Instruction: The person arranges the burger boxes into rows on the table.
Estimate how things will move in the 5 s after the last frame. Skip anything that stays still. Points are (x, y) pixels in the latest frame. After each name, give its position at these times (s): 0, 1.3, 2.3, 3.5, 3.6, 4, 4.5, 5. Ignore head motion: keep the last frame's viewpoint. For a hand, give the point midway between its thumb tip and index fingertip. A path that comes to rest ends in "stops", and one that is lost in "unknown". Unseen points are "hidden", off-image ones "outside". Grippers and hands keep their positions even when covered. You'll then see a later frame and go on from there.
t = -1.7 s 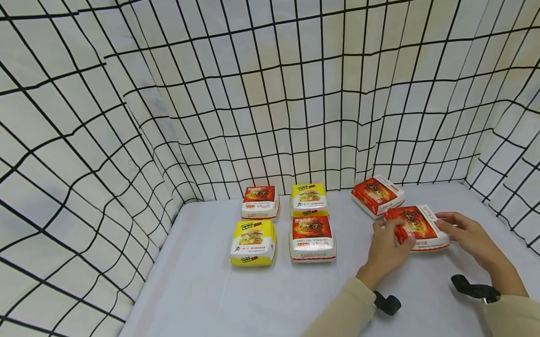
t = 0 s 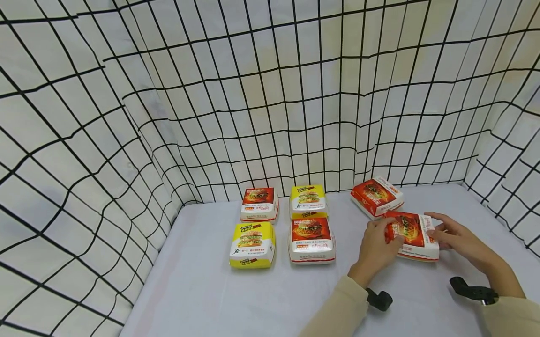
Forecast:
red and white burger box: (411, 235) (409, 239) (405, 239) (404, 241) (403, 241) (402, 241) (399, 242) (393, 240)
left hand: (389, 228) (389, 228) (378, 224) (374, 229) (374, 231) (376, 238) (374, 237) (369, 235)
right hand: (414, 222) (409, 225) (406, 228) (408, 227) (407, 226) (405, 228) (403, 229) (395, 228)

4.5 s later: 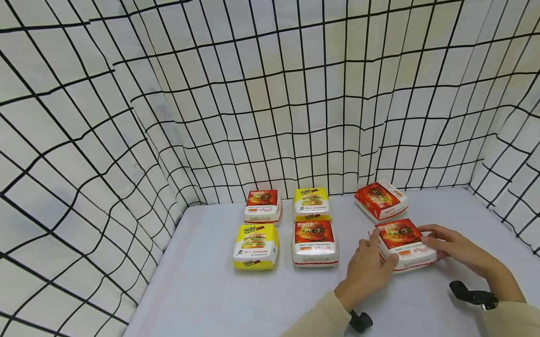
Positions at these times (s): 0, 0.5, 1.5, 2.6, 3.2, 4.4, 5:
red and white burger box: (403, 245) (397, 243) (387, 242) (380, 241) stops
left hand: (377, 240) (372, 238) (365, 236) (361, 236) (359, 236) (359, 236) (362, 240)
right hand: (407, 233) (399, 231) (390, 230) (383, 228) stops

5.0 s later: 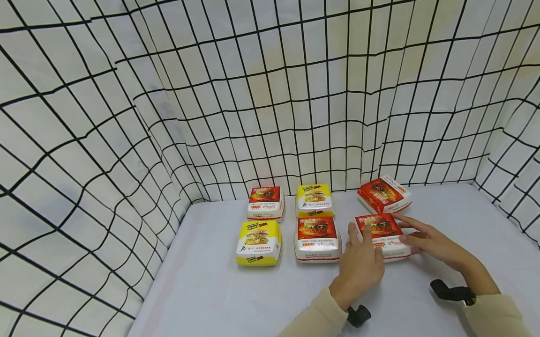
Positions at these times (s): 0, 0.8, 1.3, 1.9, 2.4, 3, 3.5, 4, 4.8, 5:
left hand: (365, 236) (366, 236) (365, 227) (369, 191) (369, 185) (364, 192) stops
right hand: (384, 225) (390, 224) (398, 218) (402, 203) (389, 186) (386, 187) (382, 187) (384, 191) stops

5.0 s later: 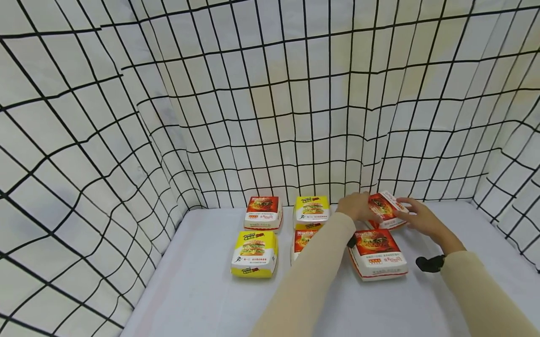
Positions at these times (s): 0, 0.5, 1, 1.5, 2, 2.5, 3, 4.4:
left hand: (365, 209) (364, 208) (363, 209) (360, 208) (356, 204) (361, 205) (362, 210) (354, 204)

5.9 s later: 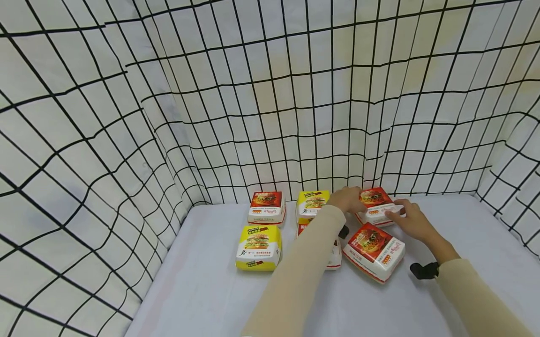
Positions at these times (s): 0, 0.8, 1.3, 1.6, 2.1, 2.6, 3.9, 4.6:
red and white burger box: (375, 206) (375, 206) (374, 206) (373, 206) (369, 206) (366, 207) stops
left hand: (353, 202) (356, 200) (356, 204) (355, 205) (351, 206) (348, 204) (355, 190) (365, 238)
right hand: (378, 206) (378, 198) (373, 201) (373, 202) (370, 203) (366, 204) (385, 215) (390, 232)

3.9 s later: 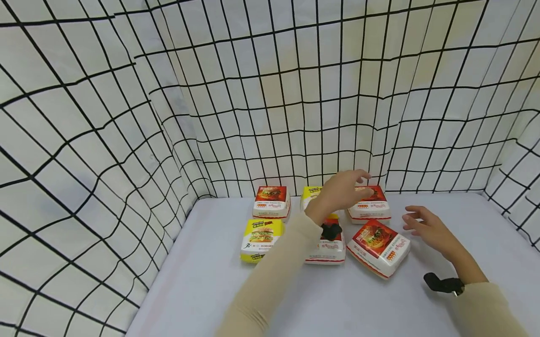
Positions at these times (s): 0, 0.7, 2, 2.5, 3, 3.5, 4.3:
left hand: (361, 186) (370, 234) (373, 250) (373, 253) (368, 249) (369, 249) (373, 249)
right hand: (390, 212) (395, 229) (383, 234) (382, 232) (385, 231) (386, 231) (390, 232)

